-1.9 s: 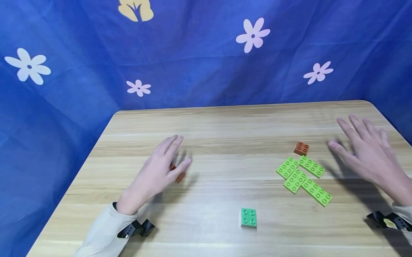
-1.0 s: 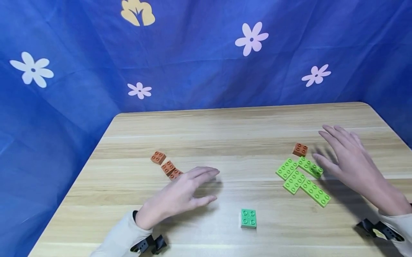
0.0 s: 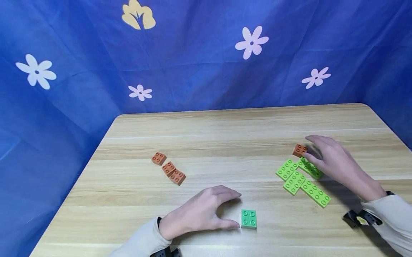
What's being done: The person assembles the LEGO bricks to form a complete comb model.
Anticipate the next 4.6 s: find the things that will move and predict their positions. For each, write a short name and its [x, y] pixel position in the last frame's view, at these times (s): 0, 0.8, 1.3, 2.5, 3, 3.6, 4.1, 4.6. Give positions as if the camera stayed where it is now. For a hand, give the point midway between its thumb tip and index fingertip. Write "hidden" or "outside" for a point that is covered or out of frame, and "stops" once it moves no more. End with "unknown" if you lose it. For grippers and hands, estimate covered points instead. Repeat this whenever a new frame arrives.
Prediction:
green square brick: [249, 219] [249, 219] [249, 217] [248, 182] stops
brown square brick: [300, 151] [300, 151] [299, 151] [300, 149] [297, 149] [293, 149] [289, 150] [283, 153]
left hand: [230, 212] [236, 219] [234, 219] [234, 182] stops
right hand: [295, 146] [293, 148] [292, 150] [293, 148] [290, 147] [286, 148] [280, 149] [275, 153]

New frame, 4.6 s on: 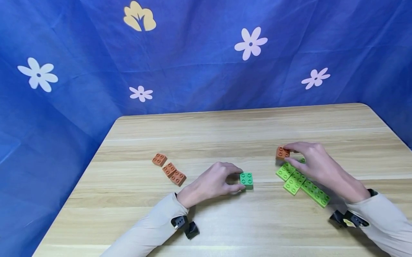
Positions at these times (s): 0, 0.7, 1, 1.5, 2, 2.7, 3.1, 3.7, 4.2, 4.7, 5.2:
brown square brick: [283, 153] [273, 159] [270, 162] [262, 166] [255, 173] [247, 177] stops
right hand: [275, 153] [266, 159] [262, 163] [254, 166] [246, 173] [238, 178] [238, 178] [238, 180] [238, 181] [239, 181] [245, 176]

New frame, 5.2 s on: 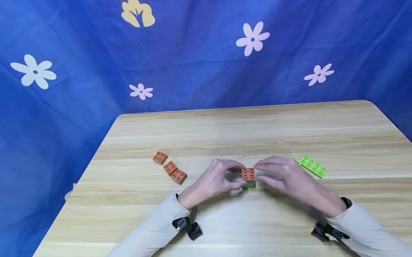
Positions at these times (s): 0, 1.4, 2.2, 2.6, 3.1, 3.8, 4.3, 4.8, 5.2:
lime green flat brick: [312, 190] [312, 190] [312, 190] [312, 190] [315, 188] [313, 179] [295, 176] [280, 175] [270, 174]
right hand: [245, 173] [301, 170] [302, 188] [304, 192] [306, 190] [305, 181] [294, 175] [278, 173] [267, 173]

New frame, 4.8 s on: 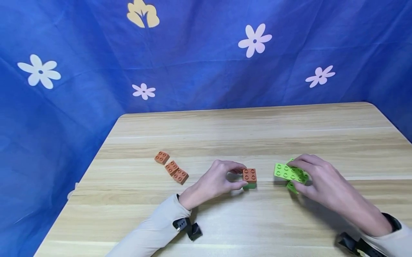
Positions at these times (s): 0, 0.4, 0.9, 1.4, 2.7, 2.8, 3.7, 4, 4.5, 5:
lime green flat brick: [289, 173] [278, 172] [266, 173] [262, 173] [258, 175] stops
right hand: [280, 174] [269, 173] [256, 175] [253, 175] [249, 176] stops

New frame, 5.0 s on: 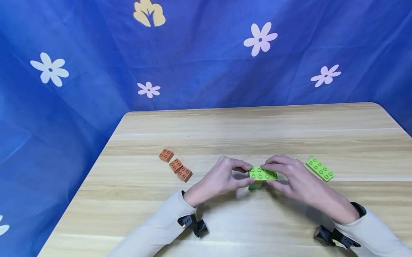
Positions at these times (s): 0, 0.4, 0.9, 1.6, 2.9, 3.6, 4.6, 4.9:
lime green flat brick: [263, 174] [263, 172] [262, 170] [262, 168] [260, 166] stops
left hand: [244, 178] [243, 176] [243, 174] [243, 171] [209, 164] [175, 175] stops
right hand: [253, 175] [253, 174] [252, 171] [252, 170] [253, 166] stops

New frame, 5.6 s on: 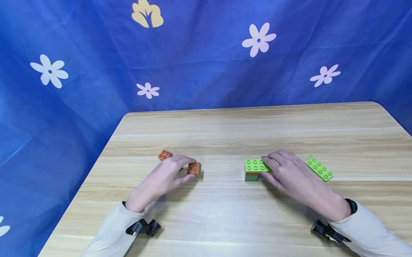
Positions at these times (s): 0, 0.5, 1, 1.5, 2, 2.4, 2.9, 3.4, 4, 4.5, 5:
brown square brick: [194, 168] [204, 165] [218, 162] [232, 162] [243, 162] [250, 163] stops
left hand: [185, 169] [195, 165] [209, 162] [222, 162] [234, 163] [240, 163] stops
right hand: [252, 166] [251, 165] [251, 165] [251, 165] [251, 166] [251, 165] [250, 164] [244, 162] stops

